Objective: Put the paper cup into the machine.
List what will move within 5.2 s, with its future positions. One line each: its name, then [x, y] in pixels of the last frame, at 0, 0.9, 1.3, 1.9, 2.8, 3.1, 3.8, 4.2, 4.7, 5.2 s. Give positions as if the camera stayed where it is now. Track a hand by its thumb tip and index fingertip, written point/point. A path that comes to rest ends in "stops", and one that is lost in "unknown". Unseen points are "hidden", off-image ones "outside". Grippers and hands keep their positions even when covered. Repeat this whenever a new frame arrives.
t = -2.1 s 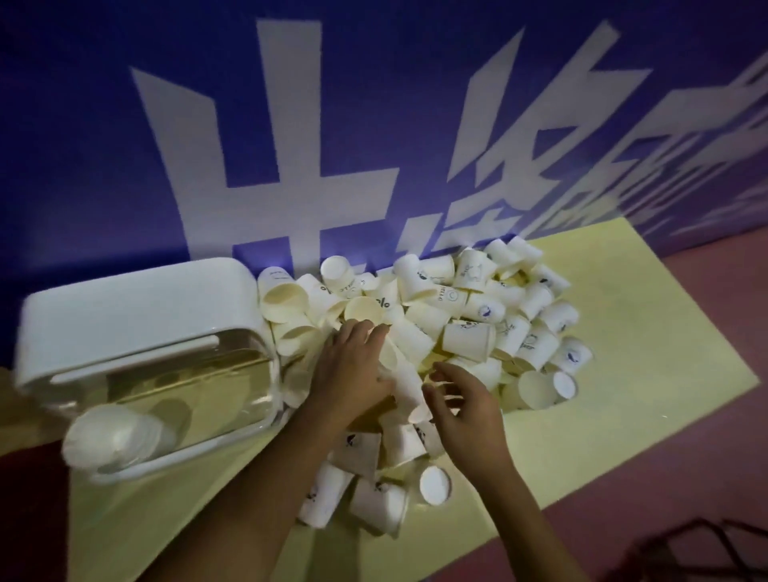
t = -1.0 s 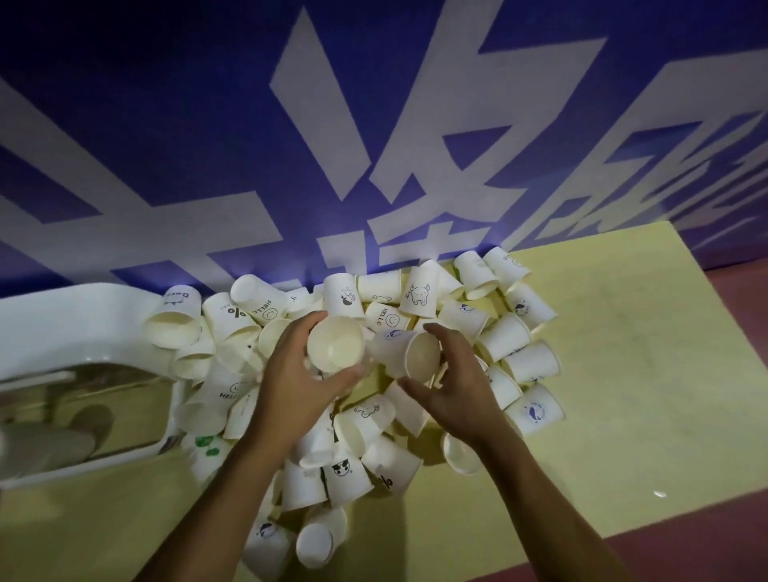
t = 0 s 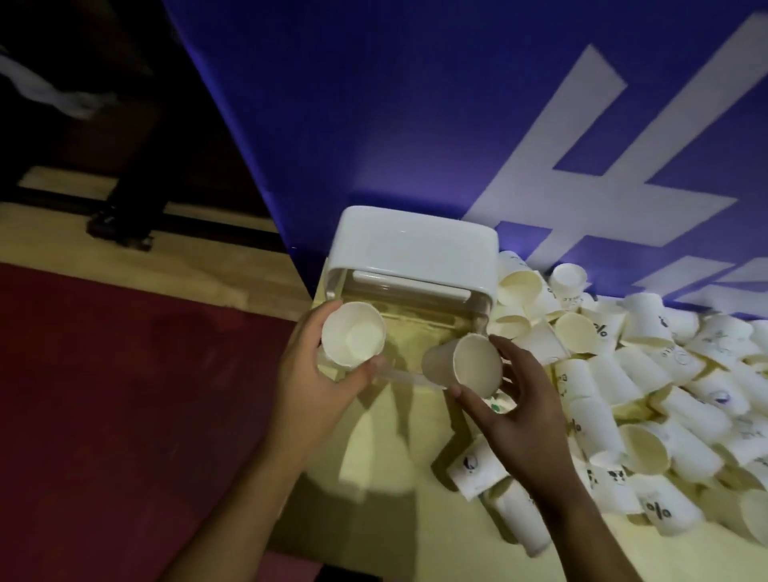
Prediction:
white paper cup with dark print: [463, 365] [369, 316] [355, 327] [355, 327] [355, 327] [355, 327] [355, 327] [355, 327] hidden hidden
white paper cup: [539, 344] [539, 344] [539, 344] [539, 344] [582, 339] [673, 349] [633, 345] [473, 347] [338, 316] [358, 329]
paper cup with cartoon animal outline: [724, 340] [724, 340] [724, 340] [724, 340] [724, 340] [724, 340] outside [610, 323] [442, 326] [425, 316]
left hand: [382, 360]/[344, 307] [366, 367]/[338, 300] [326, 326]/[331, 304] [331, 329]/[327, 308] [622, 367]/[593, 315] [741, 374]/[690, 322] [682, 374]/[653, 315] [514, 382]/[477, 311] [359, 341]/[327, 288] [369, 354]/[351, 303]
right hand: [453, 390]/[485, 340] [352, 339]/[381, 287] [337, 344]/[365, 299] [366, 350]/[395, 303] outside [723, 341]/[738, 360] outside [614, 342]/[651, 319] [425, 346]/[463, 295] [406, 338]/[451, 290]

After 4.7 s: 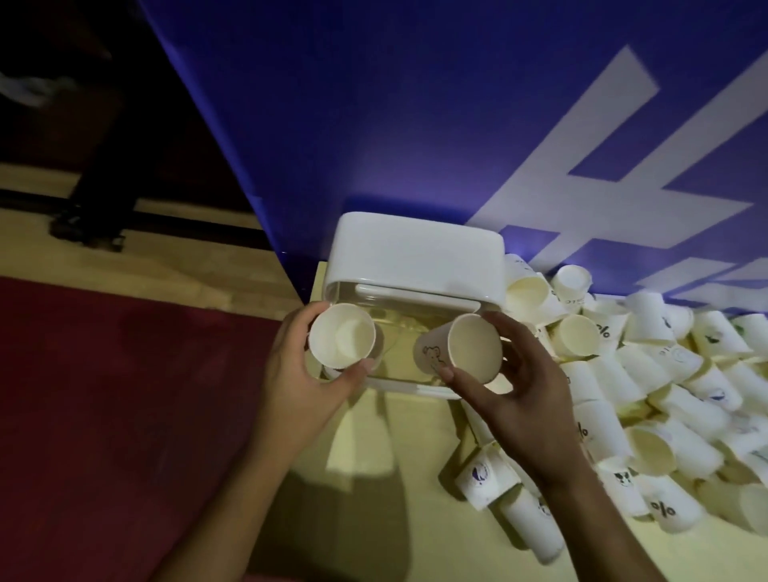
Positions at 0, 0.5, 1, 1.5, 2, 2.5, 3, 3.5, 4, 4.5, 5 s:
stack of white paper cups: [356, 355] [356, 355] [356, 355] [356, 355] [365, 350] [373, 313] stops
white paper cup: [342, 336] [361, 344] [340, 348] hidden hidden hidden hidden hidden hidden hidden hidden
paper cup with cartoon animal outline: [458, 349] [442, 340] [366, 337] [355, 339] [366, 332] [371, 306] hidden hidden hidden hidden hidden
white paper cup: [576, 336] [576, 336] [576, 336] [576, 336] [576, 336] [576, 336] [576, 336] [576, 336] [595, 339] [618, 342] [562, 350]
paper cup with dark round logo: [648, 317] [648, 317] [648, 317] [648, 317] [648, 317] [648, 317] [648, 317] [648, 317] [648, 317] [650, 319] [702, 344]
left hand: [369, 366]/[331, 309] [376, 373]/[354, 318] [352, 381]/[331, 314] [342, 381]/[334, 329] [342, 338]/[354, 325] [351, 299]/[353, 288] [354, 330]/[354, 309] [613, 386]/[600, 338] [592, 349]/[603, 320] [649, 363]/[626, 313] [606, 375]/[575, 321]
right hand: [443, 373]/[480, 315] [424, 366]/[467, 310] [343, 367]/[378, 309] [337, 360]/[368, 310] [352, 360]/[378, 323] [361, 311]/[377, 314] [377, 343]/[402, 320] [629, 458]/[627, 443] [728, 424]/[723, 413] [647, 330]/[658, 343] [706, 364]/[746, 334]

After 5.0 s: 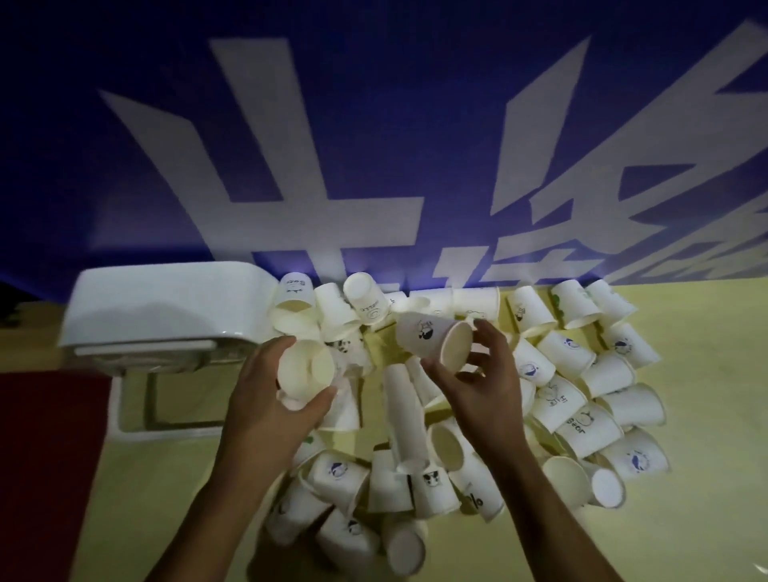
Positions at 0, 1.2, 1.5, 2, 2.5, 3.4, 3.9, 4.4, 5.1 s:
white paper cup: [305, 371] [229, 404] hidden hidden hidden hidden hidden hidden hidden
paper cup with dark round logo: [433, 338] [230, 403] [230, 399] [235, 400] [235, 400] [235, 400] hidden hidden hidden
white paper cup with percent sign: [408, 437] [408, 437] [408, 437] [408, 437] [413, 448] [342, 411] [182, 411] [228, 400] hidden
paper cup with cartoon line drawing: [450, 443] [450, 443] [450, 443] [450, 443] [450, 443] [444, 402] [278, 420] [269, 426] [227, 403]
left hand: [336, 390]/[300, 342] [231, 435]/[219, 374] [229, 431]/[221, 379] [227, 423]/[223, 384] [427, 410]/[385, 399] [371, 434]/[337, 385] [206, 441]/[170, 384] [238, 426]/[223, 373] [202, 410]/[208, 378]
right hand: [426, 361]/[474, 319] [204, 435]/[238, 376] [224, 421]/[244, 370] [280, 438]/[300, 403] [481, 466]/[494, 438] [433, 421]/[450, 379] [275, 436]/[303, 396] [258, 448]/[303, 407] [205, 428]/[240, 378]

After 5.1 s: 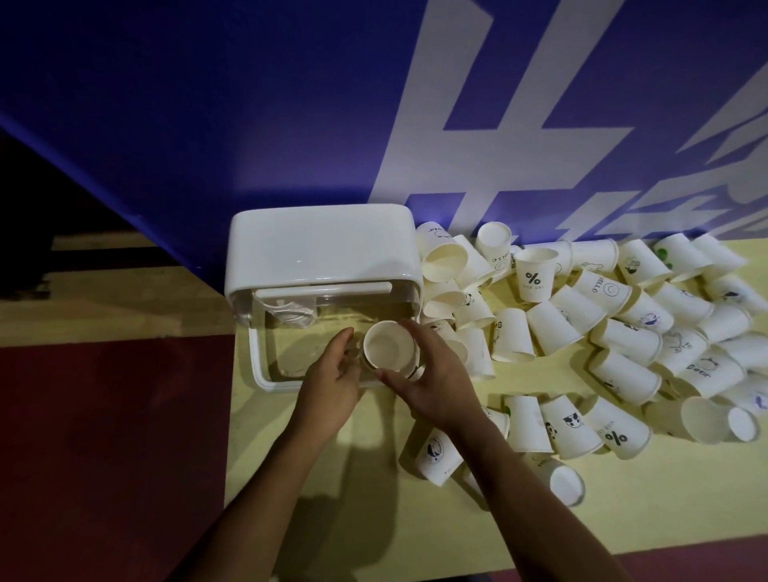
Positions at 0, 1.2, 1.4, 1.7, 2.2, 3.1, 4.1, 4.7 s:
paper cup with HELLO smiley: [602, 292] [602, 292] [602, 292] [609, 295] [676, 264] [577, 312] [389, 348] hidden
paper cup with blue round logo: [734, 294] [734, 294] [734, 294] [734, 294] [739, 296] [675, 309] [467, 348] [394, 344]
left hand: [356, 357]/[352, 327] [630, 331]/[617, 290] [647, 316]/[652, 275] [617, 304]/[632, 281] [711, 284]/[674, 243] [611, 340]/[577, 282] [402, 371]/[379, 320] [360, 367]/[352, 328]
right hand: [378, 371]/[401, 323] [639, 380]/[633, 367] [689, 372]/[683, 358] [738, 363]/[736, 348] [750, 298]/[761, 313] [667, 330]/[682, 276] [446, 371]/[481, 319] [382, 371]/[399, 317]

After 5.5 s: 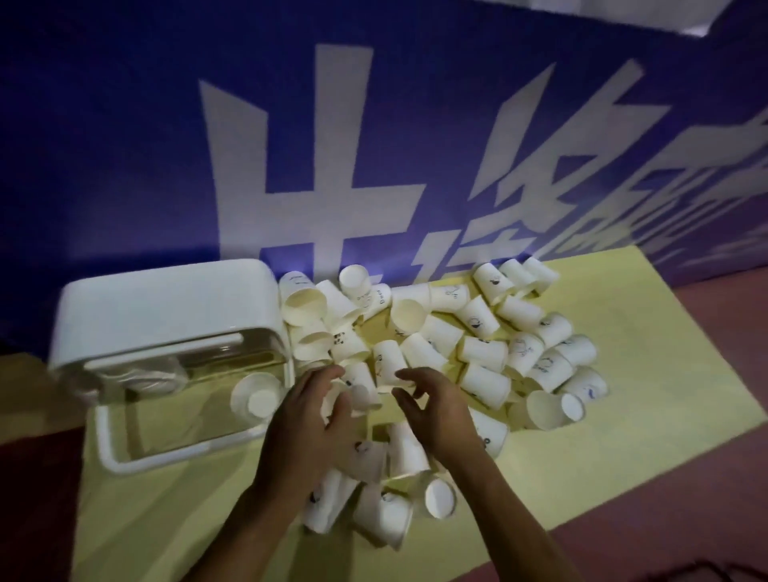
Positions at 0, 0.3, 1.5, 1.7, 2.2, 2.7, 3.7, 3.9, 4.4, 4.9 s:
paper cup with black picture: [492, 283] [492, 283] [528, 257] [521, 260] [511, 287] [301, 396] [256, 400] hidden hidden hidden
white paper cup with small drawing: [539, 274] [539, 274] [539, 274] [542, 273] [593, 274] [391, 357] [294, 380] [254, 391] stops
left hand: [345, 391]/[345, 370] [504, 337]/[492, 313] [545, 275]/[527, 240] [542, 275]/[517, 244] [540, 305]/[505, 271] [329, 421]/[279, 371] [279, 422]/[241, 373] [251, 434]/[216, 378] [238, 408]/[239, 374] [390, 378]/[382, 357]
right hand: [394, 391]/[394, 374] [534, 362]/[529, 356] [548, 291]/[560, 271] [540, 290]/[550, 278] [580, 288]/[595, 256] [374, 388]/[397, 326] [269, 414]/[300, 351] [234, 424]/[255, 359] [246, 420]/[248, 363] [421, 391]/[423, 380]

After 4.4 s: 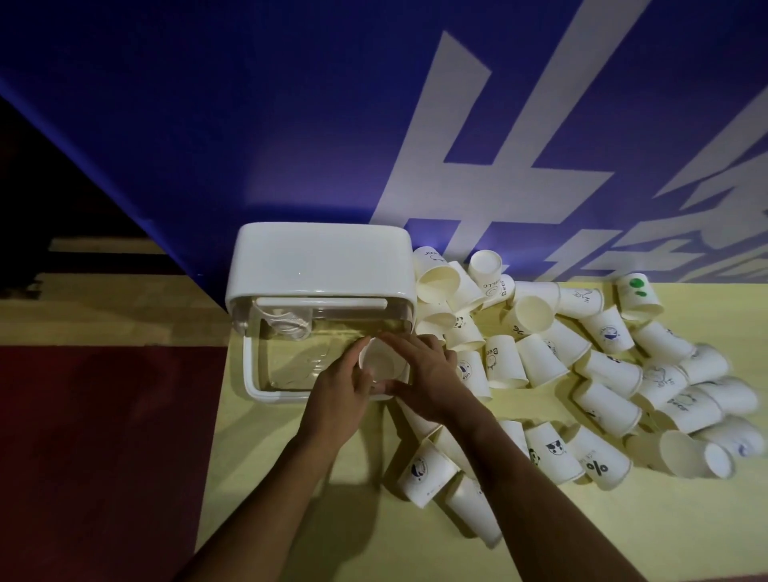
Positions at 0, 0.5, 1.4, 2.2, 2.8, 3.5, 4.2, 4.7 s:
paper cup with green leaves: [637, 296] [637, 296] [612, 292] [625, 288] [562, 317] [371, 365] [382, 361] hidden
paper cup with blue whale logo: [664, 343] [664, 343] [664, 343] [673, 331] [676, 335] [464, 377] [448, 357] [384, 356]
left hand: [366, 369]/[370, 337] [537, 378]/[525, 353] [670, 301]/[625, 286] [700, 299]/[662, 261] [640, 313]/[595, 276] [398, 395]/[366, 340] [403, 385]/[372, 331] [351, 365]/[352, 338]
right hand: [373, 382]/[379, 328] [554, 398]/[556, 387] [751, 371]/[752, 361] [701, 344]/[688, 334] [678, 349]/[693, 308] [445, 397]/[472, 342] [431, 379]/[461, 329] [366, 377]/[385, 330]

